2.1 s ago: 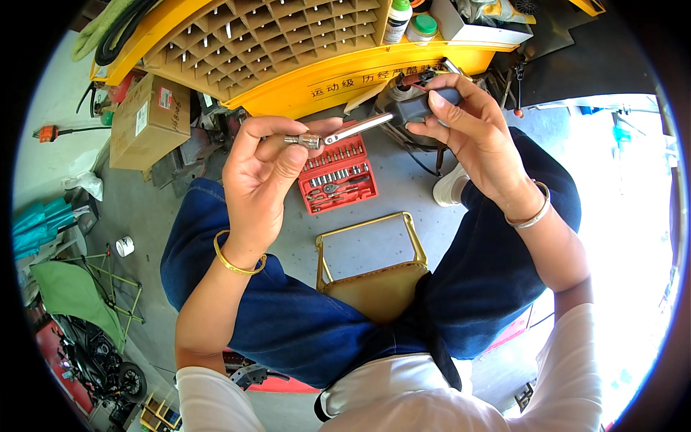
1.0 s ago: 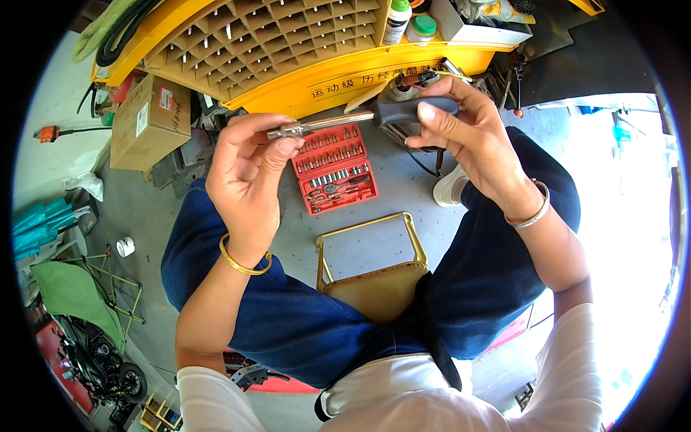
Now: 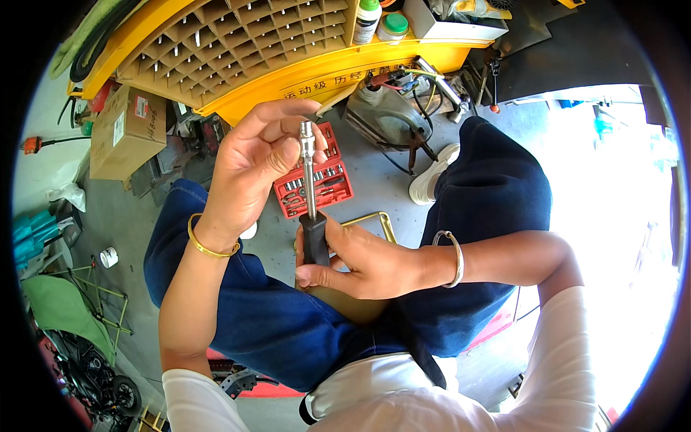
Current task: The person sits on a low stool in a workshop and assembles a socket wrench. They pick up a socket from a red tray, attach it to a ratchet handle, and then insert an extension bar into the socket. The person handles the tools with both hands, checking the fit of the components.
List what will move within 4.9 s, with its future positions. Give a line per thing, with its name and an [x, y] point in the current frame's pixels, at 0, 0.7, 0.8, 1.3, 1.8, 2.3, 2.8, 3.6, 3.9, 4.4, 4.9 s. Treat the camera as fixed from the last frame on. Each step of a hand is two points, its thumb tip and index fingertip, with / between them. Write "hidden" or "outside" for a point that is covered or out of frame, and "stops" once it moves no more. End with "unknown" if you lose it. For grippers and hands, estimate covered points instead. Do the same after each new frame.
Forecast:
black-handled socket driver: [313, 219] [310, 221] [310, 221] [311, 226] [312, 232] [312, 234] [312, 236] [315, 241] [314, 239] [354, 289] [354, 282]
small chrome socket: [307, 137] [302, 140] [302, 140] [304, 146] [305, 154] [304, 156] [303, 161] [304, 169] [304, 166] [326, 247] [330, 235]
left hand: [296, 146]/[318, 111] [288, 149]/[315, 113] [287, 150]/[314, 114] [287, 156]/[316, 119] [287, 168]/[315, 128] [288, 171]/[314, 129] [285, 180]/[312, 134] [290, 189]/[310, 144] [292, 184]/[309, 139] [324, 255]/[325, 240] [333, 241]/[333, 229]
right hand: [303, 276]/[306, 239] [303, 280]/[316, 244] [304, 280]/[315, 243] [307, 285]/[304, 248] [310, 295]/[306, 260] [312, 294]/[301, 264] [313, 293]/[299, 258] [318, 294]/[302, 268] [316, 290]/[301, 262] [363, 321]/[373, 308] [358, 313]/[371, 302]

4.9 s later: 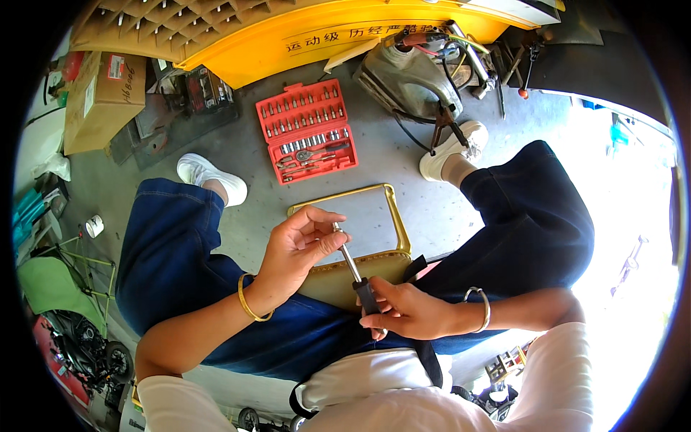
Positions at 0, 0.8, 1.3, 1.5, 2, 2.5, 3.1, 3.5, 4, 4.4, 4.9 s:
black-handled socket driver: [361, 284] [314, 274] [313, 279] [314, 277] [316, 278] [332, 275] [334, 270] [330, 266] [327, 261] [328, 262] [327, 256]
small chrome socket: [338, 231] [301, 223] [302, 231] [300, 229] [300, 229] [308, 224] [313, 216] [309, 210] [309, 201] [307, 203] hidden
left hand: [341, 240]/[342, 223] [304, 227]/[308, 214] [307, 233]/[311, 228] [306, 231]/[310, 226] [308, 232]/[311, 227] [318, 227]/[321, 222] [324, 220]/[326, 212] [321, 214]/[321, 206] [318, 205]/[319, 197] [317, 203]/[318, 199] [303, 197]/[313, 191]
right hand: [364, 321]/[378, 307] [309, 304]/[315, 294] [308, 307]/[312, 299] [308, 305]/[311, 298] [309, 306]/[316, 301] [328, 305]/[331, 295] [329, 306]/[330, 291] [327, 303]/[330, 290] [326, 299]/[326, 286] [327, 301]/[326, 288] [326, 291]/[328, 278]

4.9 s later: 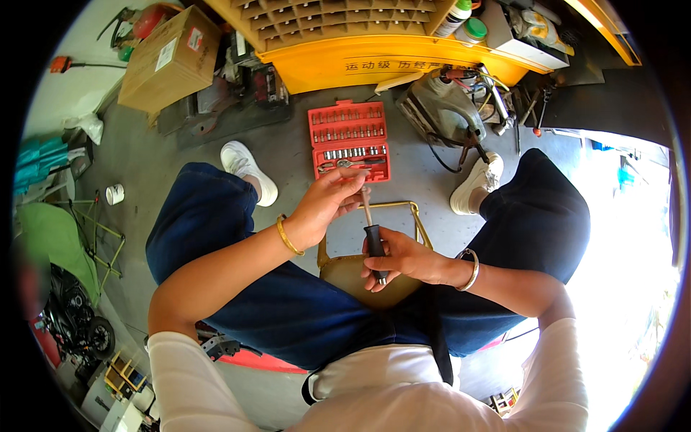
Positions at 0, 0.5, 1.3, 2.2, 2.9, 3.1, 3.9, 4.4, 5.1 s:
black-handled socket driver: [371, 231] [370, 233] [385, 216] [391, 175] [386, 179] [384, 180] [401, 196] [397, 201] [392, 204]
small chrome socket: hidden hidden hidden [375, 109] [386, 107] [385, 109] [406, 104] [409, 108] [408, 112]
left hand: [362, 176]/[367, 176] [343, 195]/[348, 184] [365, 182]/[365, 171] [377, 108]/[380, 102] [389, 107]/[393, 106] [370, 92]/[374, 90] [396, 90]/[414, 88] [403, 95]/[414, 95] [411, 105]/[404, 102]
right hand: [367, 260]/[367, 254] [362, 253]/[370, 254] [375, 229]/[377, 231] [382, 196]/[384, 206] [382, 216]/[383, 209] [379, 228]/[376, 220] [398, 243]/[393, 216] [397, 247]/[397, 219] [393, 252]/[392, 227]

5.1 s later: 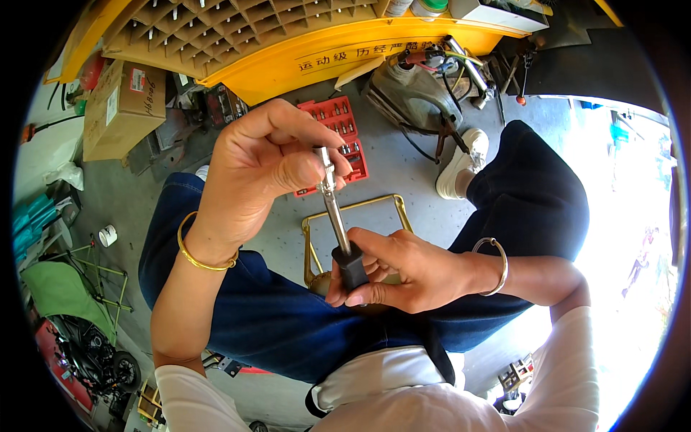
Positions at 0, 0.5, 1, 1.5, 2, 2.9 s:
black-handled socket driver: [345, 248] [345, 250] [361, 295] [364, 294] [367, 295] [360, 282]
small chrome socket: [325, 168] [326, 171] [338, 244] [338, 241] [340, 244] [331, 232]
left hand: [317, 172]/[325, 145] [323, 175]/[323, 151] [337, 241]/[335, 236] [340, 249]/[336, 236] [343, 254]/[340, 240] [331, 238]/[331, 227]
right hand: [353, 301]/[349, 273] [352, 301]/[349, 274] [364, 324]/[369, 316] [367, 323]/[373, 314] [371, 324]/[375, 316] [366, 309]/[369, 303]

